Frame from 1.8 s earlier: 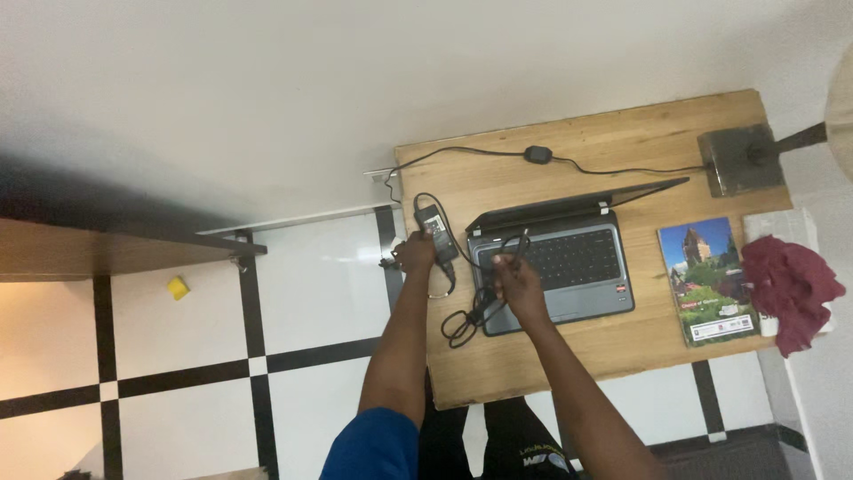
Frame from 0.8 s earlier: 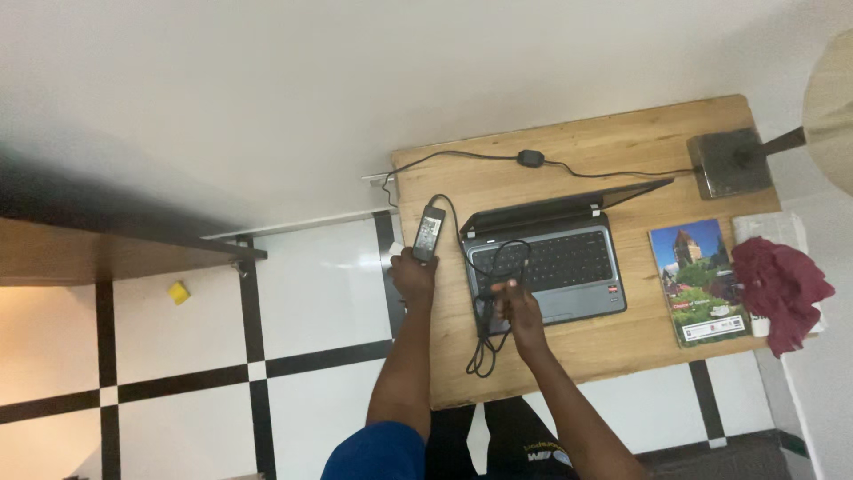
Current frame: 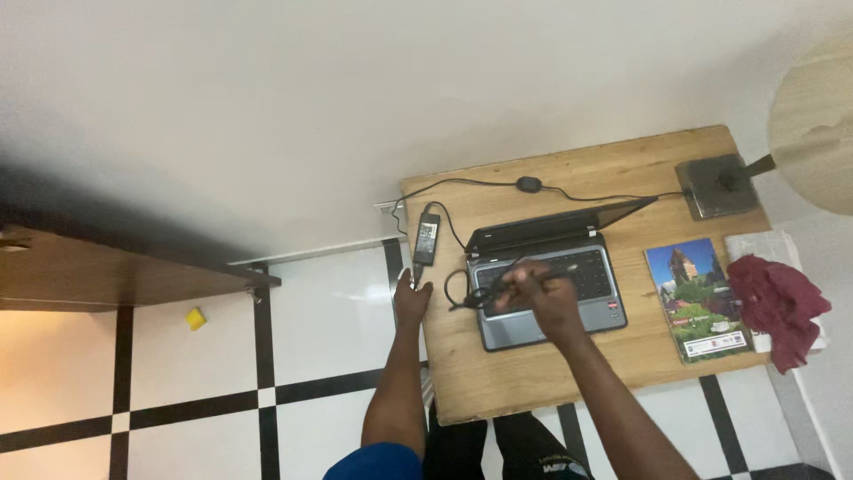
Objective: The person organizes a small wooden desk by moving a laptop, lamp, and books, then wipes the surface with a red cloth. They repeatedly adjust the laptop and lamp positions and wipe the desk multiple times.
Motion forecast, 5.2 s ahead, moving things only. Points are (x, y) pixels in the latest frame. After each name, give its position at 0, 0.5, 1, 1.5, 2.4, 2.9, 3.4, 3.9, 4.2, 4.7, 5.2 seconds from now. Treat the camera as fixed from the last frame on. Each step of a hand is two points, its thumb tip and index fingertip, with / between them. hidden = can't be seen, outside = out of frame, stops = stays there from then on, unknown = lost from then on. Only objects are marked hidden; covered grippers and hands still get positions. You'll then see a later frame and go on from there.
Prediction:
left hand: (431, 283)/(405, 268) (425, 278)/(431, 286) (424, 326)/(424, 315) (416, 345)/(412, 337) (485, 362)/(465, 347) (490, 361)/(483, 350) (487, 352)/(474, 344) (495, 341)/(470, 332) (516, 313)/(496, 294) (548, 321)/(533, 293) (533, 346)/(521, 317)
right hand: (520, 271)/(509, 282) (555, 242)/(534, 264) (533, 341)/(543, 358) (530, 364)/(531, 371) (609, 346)/(618, 330) (617, 344)/(614, 330) (617, 335)/(614, 326) (622, 316)/(629, 294) (636, 287)/(630, 266) (671, 319)/(655, 291) (673, 331)/(658, 299)

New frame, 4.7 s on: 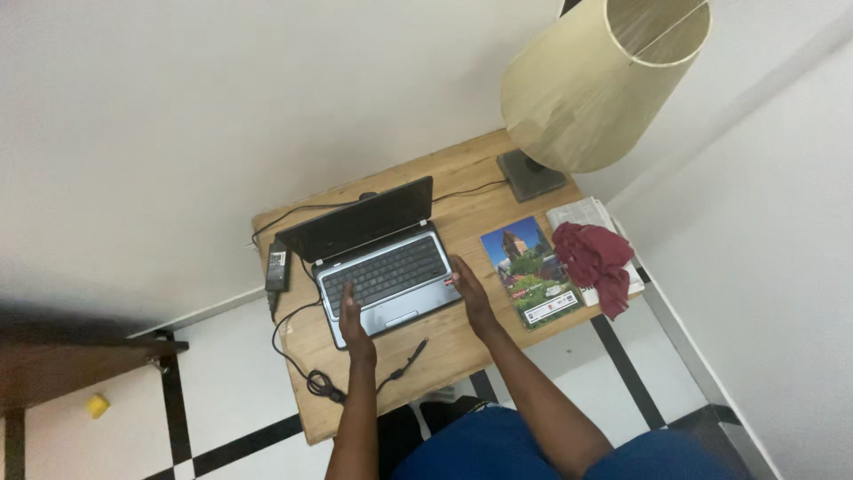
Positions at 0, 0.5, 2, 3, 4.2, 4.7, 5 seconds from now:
table lamp with beige shade: (590, 88) (590, 88) (590, 88) (590, 88) (585, 69) (595, 69) (599, 69)
left hand: (351, 298)/(350, 280) (344, 324)/(344, 304) (530, 310)/(518, 288) (598, 103)/(557, 75) outside (665, 8)/outside (642, 23)/outside
right hand: (457, 273)/(456, 256) (457, 282)/(455, 261) (640, 290)/(617, 262) (779, 82)/(755, 41) outside (707, 6)/outside (712, 10)/outside

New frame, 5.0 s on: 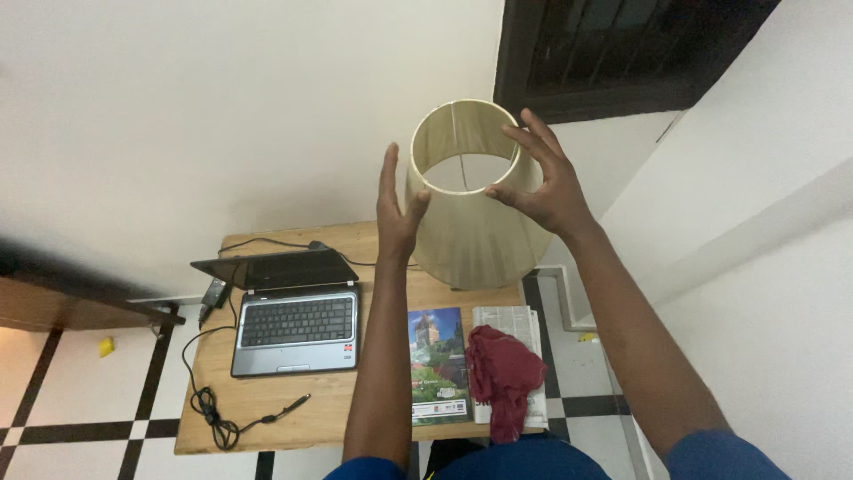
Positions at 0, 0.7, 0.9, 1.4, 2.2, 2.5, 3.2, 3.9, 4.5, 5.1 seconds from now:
left hand: (430, 192)/(392, 147) (440, 294)/(431, 284) (443, 298)/(439, 289) (457, 289)/(456, 284) (456, 287)/(456, 284) (456, 286)/(457, 282) (401, 300)/(399, 282) (340, 369)/(341, 344) (323, 374)/(330, 350) (334, 346)/(345, 329)
right hand: (484, 197)/(506, 129) (556, 261)/(560, 256) unknown

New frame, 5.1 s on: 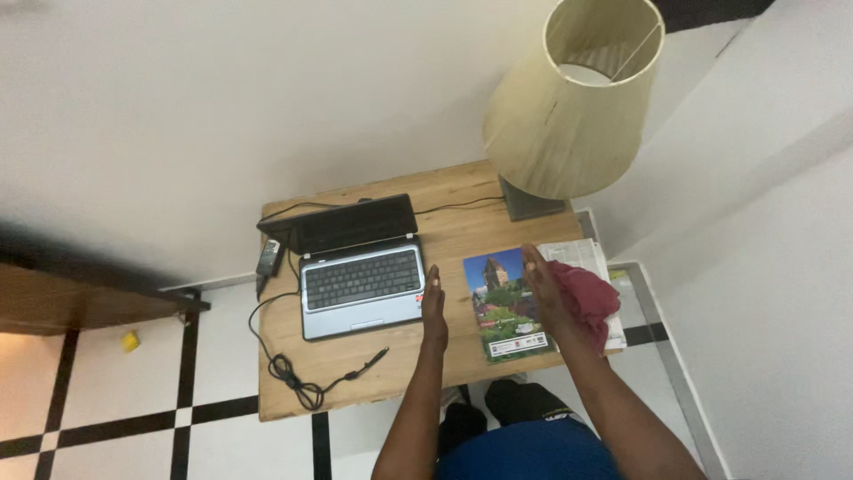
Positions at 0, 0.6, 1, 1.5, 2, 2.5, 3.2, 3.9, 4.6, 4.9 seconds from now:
book with castle picture cover: (507, 304) (500, 301) (498, 301) (494, 294) (480, 278) (487, 252) (493, 268) (471, 246) (487, 242) (488, 252)
left hand: (434, 281)/(433, 266) (467, 300)/(472, 292) (465, 301)/(469, 293) (457, 298)/(453, 286) (450, 285)/(442, 267) (461, 269)/(441, 236) (478, 271)/(465, 245) (471, 261)/(431, 253) (457, 266)/(443, 243) (456, 278)/(448, 252)
right hand: (532, 262)/(529, 244) (525, 302)/(522, 291) (524, 299)/(523, 288) (520, 294)/(516, 283) (515, 275)/(512, 256) (524, 258)/(527, 223) (513, 253)/(501, 244) (532, 241)/(484, 248) (516, 257)/(517, 226) (522, 265)/(518, 235)

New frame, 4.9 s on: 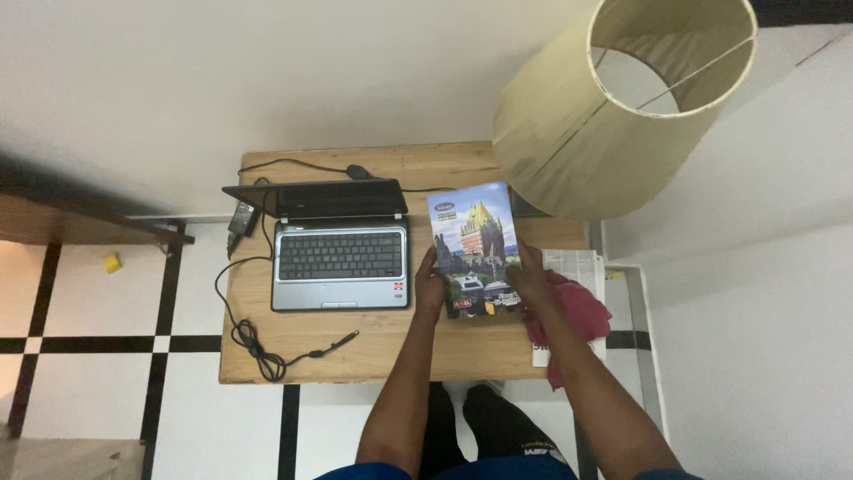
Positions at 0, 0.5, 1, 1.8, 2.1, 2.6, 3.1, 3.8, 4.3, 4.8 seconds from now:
red cloth: (576, 315) (576, 315) (576, 315) (563, 320) (562, 318) (558, 308) (552, 304) (525, 328) (506, 340) (517, 351)
left hand: (438, 274)/(434, 244) (450, 280)/(439, 256) (452, 291)/(441, 269) (485, 291)/(459, 264) (537, 321)/(523, 292) (549, 326)/(537, 289) (537, 316)/(510, 288) (493, 317)/(510, 326) (492, 334)/(478, 318) (525, 363)/(511, 335)
right hand: (510, 270)/(511, 236) (510, 287)/(517, 254) (498, 306)/(501, 276) (554, 301)/(558, 288) (584, 326)/(609, 321) (576, 325)/(592, 298) (563, 301)/(572, 283) (541, 332)/(531, 316) (519, 388)/(519, 346) (552, 366)/(552, 328)

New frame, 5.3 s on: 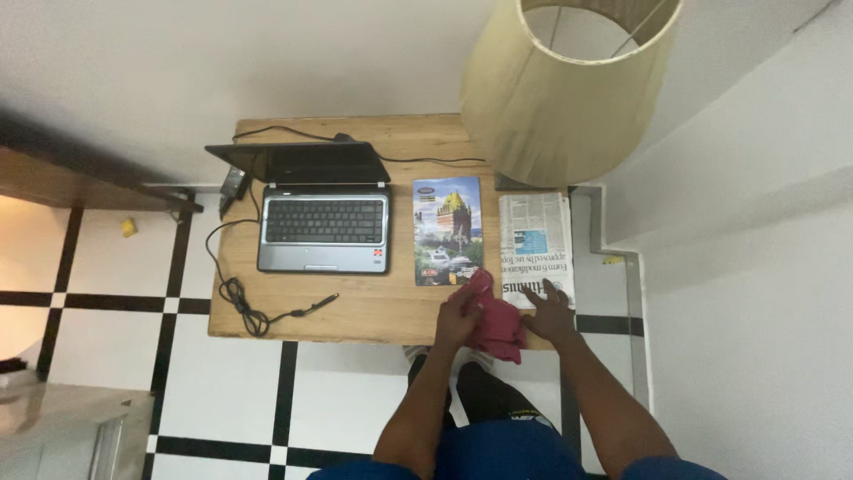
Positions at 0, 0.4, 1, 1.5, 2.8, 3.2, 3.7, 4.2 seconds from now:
red cloth: (492, 319) (472, 309) stops
left hand: (479, 306)/(471, 288) (443, 291)/(437, 277) (315, 311)/(321, 292) (226, 334)/(240, 309) (118, 312)/(141, 291) (130, 279)/(157, 263) (175, 241)/(201, 231) (193, 238)/(222, 236)
right hand: (521, 323)/(525, 290) (516, 279)/(532, 260) (446, 264)/(450, 243) (335, 290)/(346, 263) (187, 274)/(211, 250) (199, 254)/(225, 233) (205, 232)/(238, 215) (217, 223)/(250, 213)

